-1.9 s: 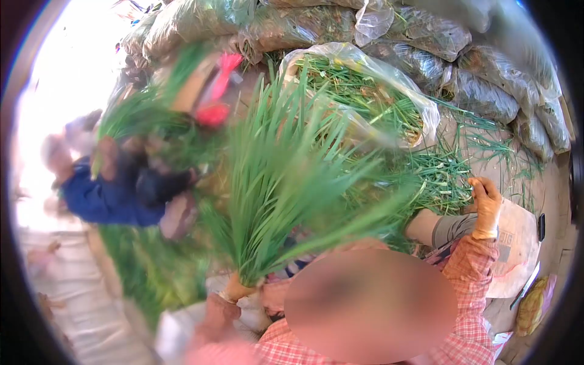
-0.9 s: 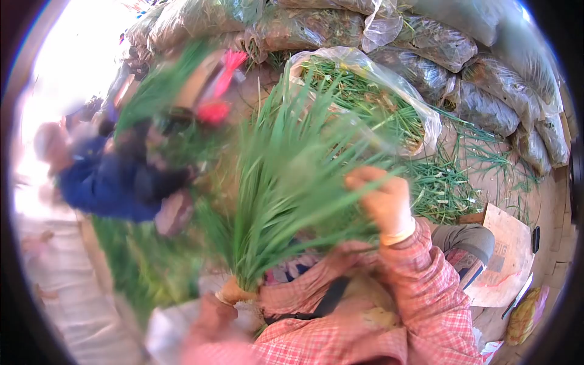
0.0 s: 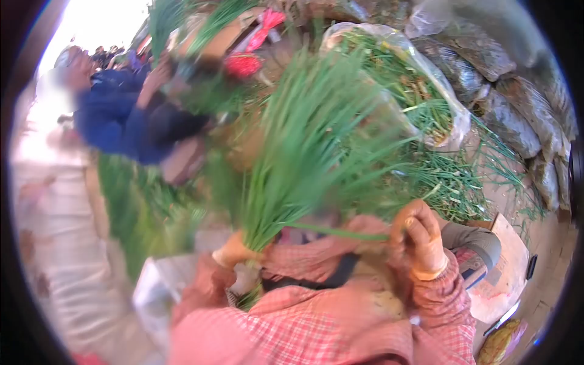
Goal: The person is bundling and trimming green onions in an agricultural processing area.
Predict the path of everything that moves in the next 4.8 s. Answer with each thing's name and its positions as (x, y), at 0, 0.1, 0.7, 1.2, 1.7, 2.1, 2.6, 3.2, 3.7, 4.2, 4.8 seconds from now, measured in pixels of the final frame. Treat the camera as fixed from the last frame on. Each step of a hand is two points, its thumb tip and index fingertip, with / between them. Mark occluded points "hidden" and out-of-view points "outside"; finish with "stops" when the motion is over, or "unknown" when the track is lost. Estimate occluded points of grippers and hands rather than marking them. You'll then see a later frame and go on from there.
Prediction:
bunch of green onions: (297, 164) (298, 165) (312, 174) (407, 258) (474, 323) (442, 337) (412, 350) (421, 359) (492, 281) (487, 292) (508, 276)
left hand: (264, 254)/(269, 240) (266, 250)/(269, 235) (244, 228)/(237, 203) (392, 147)/(435, 131) unknown
right hand: (401, 223)/(400, 222) (386, 231)/(387, 221) (457, 215)/(459, 210) unknown

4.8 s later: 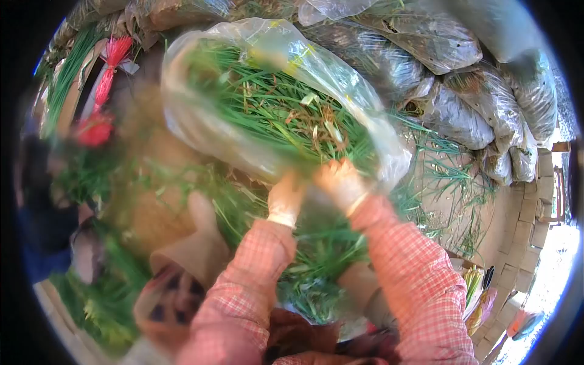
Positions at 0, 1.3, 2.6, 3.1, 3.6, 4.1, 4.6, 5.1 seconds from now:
single green onion stalk: hidden (264, 251) outside outside hidden (502, 358) (472, 305) hidden
left hand: (307, 177)/(298, 170) (203, 260)/(203, 251) unknown
right hand: (324, 180)/(324, 180) (349, 284)/(350, 278) outside unknown

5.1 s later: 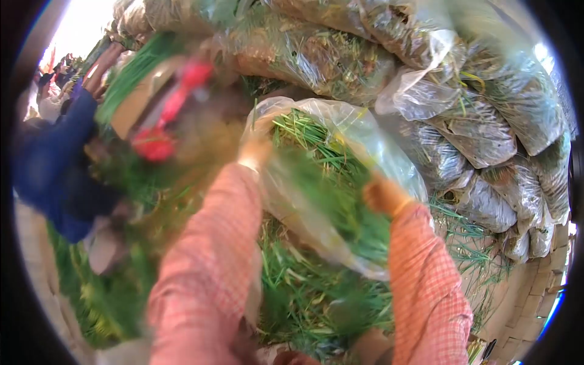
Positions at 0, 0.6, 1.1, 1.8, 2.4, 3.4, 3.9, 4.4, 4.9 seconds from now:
bunch of green onions: hidden (327, 142) (329, 139) (310, 193) (285, 207) (286, 236) (151, 242) outside outside
left hand: (268, 148)/(264, 143) (274, 116)/(277, 119) (275, 122)/(276, 119) (280, 192)/(287, 191) (277, 215)/(283, 209) (264, 249)/(275, 236) (105, 280)/(81, 261) outside unknown
right hand: (371, 175)/(365, 188) (362, 123)/(362, 115) (353, 148)/(356, 119) (353, 209)/(350, 187) (287, 180)/(283, 177) (303, 216)/(297, 206) (375, 166)/(381, 140) outside outside

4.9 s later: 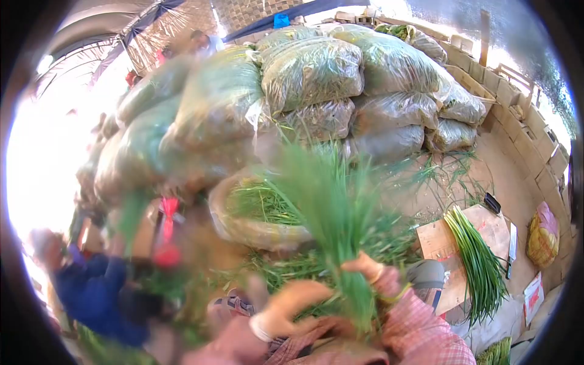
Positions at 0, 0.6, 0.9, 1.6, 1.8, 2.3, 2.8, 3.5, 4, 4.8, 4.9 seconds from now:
bunch of green onions: (339, 233) (280, 263) (283, 276) (292, 280) (326, 289) (301, 277) (272, 285) (220, 319) (253, 329) hidden hidden
left hand: (316, 320)/(321, 284) (244, 247)/(251, 243) (249, 250)/(252, 247) (259, 255)/(273, 267) (289, 275)/(305, 287) (260, 232)/(272, 236) (241, 283)/(247, 274) (148, 306)/(169, 310) (143, 285)/(152, 266) unknown
right hand: (341, 268)/(330, 250) (322, 302)/(306, 282) (324, 306)/(309, 293) (337, 304)/(319, 273) (354, 258)/(356, 231) (359, 242)/(363, 224) (269, 310)/(273, 306) (359, 285)/(362, 273) (260, 310)/(243, 304) (310, 316)/(295, 284) (275, 332)/(267, 314)

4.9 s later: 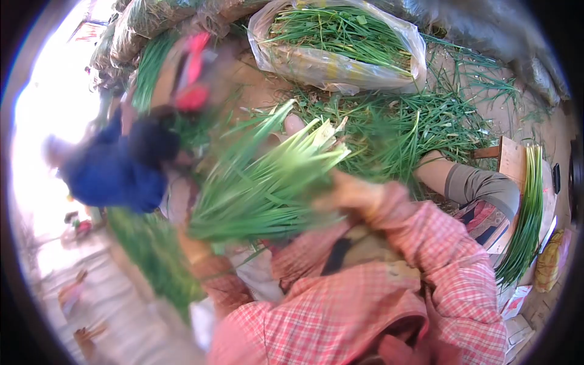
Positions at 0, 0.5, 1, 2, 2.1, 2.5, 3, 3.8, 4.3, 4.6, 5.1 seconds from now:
bunch of green onions: hidden hidden hidden hidden hidden (262, 196) (270, 197) (282, 200) (286, 194) (288, 199) (290, 204)
right hand: (316, 206)/(307, 173) (406, 116)/(405, 107) (444, 108)/(450, 107) (379, 152)/(370, 141) (320, 166)/(332, 140) (340, 162)/(335, 167) (504, 138)/(505, 151) (333, 181)/(344, 174) (438, 117)/(435, 101) (324, 154)/(313, 145) (339, 164)/(340, 170)

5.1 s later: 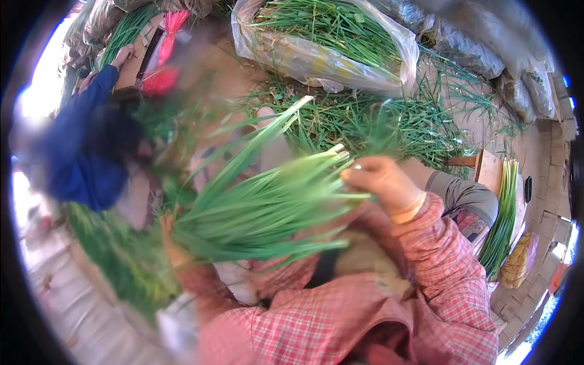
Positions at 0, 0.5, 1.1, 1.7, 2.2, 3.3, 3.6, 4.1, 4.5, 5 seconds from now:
bunch of green onions: (265, 205) (265, 203) (262, 207) (256, 215) (274, 203) (247, 212) (195, 226) (181, 194) (110, 308) (487, 169)
left hand: (167, 218)/(174, 208) (167, 222)/(175, 211) (164, 222)/(173, 211) (149, 217)/(157, 204) (171, 205)/(178, 198) (144, 188)/(151, 187) (97, 201)/(107, 214) (65, 173)/(75, 187) unknown
right hand: (346, 171)/(342, 176) (336, 165)/(341, 166) (342, 183)/(336, 168) (325, 235)/(332, 230) (374, 180)/(373, 180) (296, 130)/(302, 131) (367, 117)/(369, 118) (314, 200)/(311, 157) (318, 224)/(229, 278) (505, 236)/(480, 161)

